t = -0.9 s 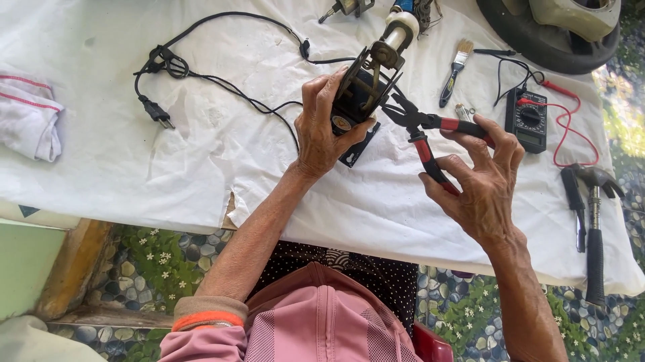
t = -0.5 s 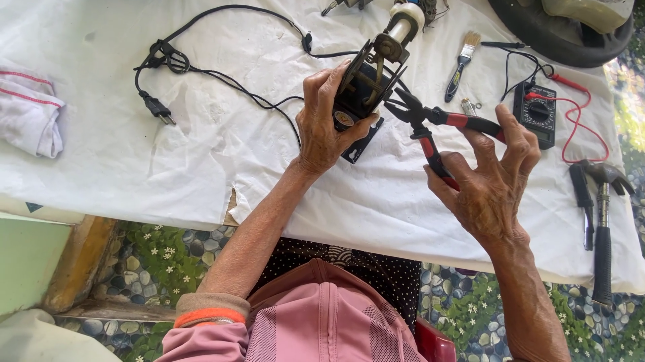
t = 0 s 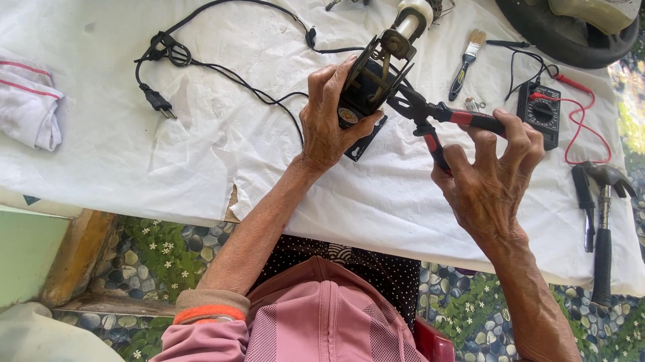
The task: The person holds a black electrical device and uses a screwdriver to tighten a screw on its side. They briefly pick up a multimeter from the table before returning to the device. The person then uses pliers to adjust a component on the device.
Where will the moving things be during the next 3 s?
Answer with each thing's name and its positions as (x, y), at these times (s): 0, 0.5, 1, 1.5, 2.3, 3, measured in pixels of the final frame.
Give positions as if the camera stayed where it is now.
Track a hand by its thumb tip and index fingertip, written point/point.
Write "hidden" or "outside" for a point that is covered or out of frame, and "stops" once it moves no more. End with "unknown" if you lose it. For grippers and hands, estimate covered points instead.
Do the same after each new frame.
red and black pliers: (433, 121) (419, 131) (413, 148) (441, 167) (457, 206) (457, 206)
right hand: (440, 149)/(457, 156) (427, 185)/(433, 175) (440, 183)/(428, 187) (436, 193)/(443, 191) (389, 104)/(401, 90) (400, 86)/(390, 100)

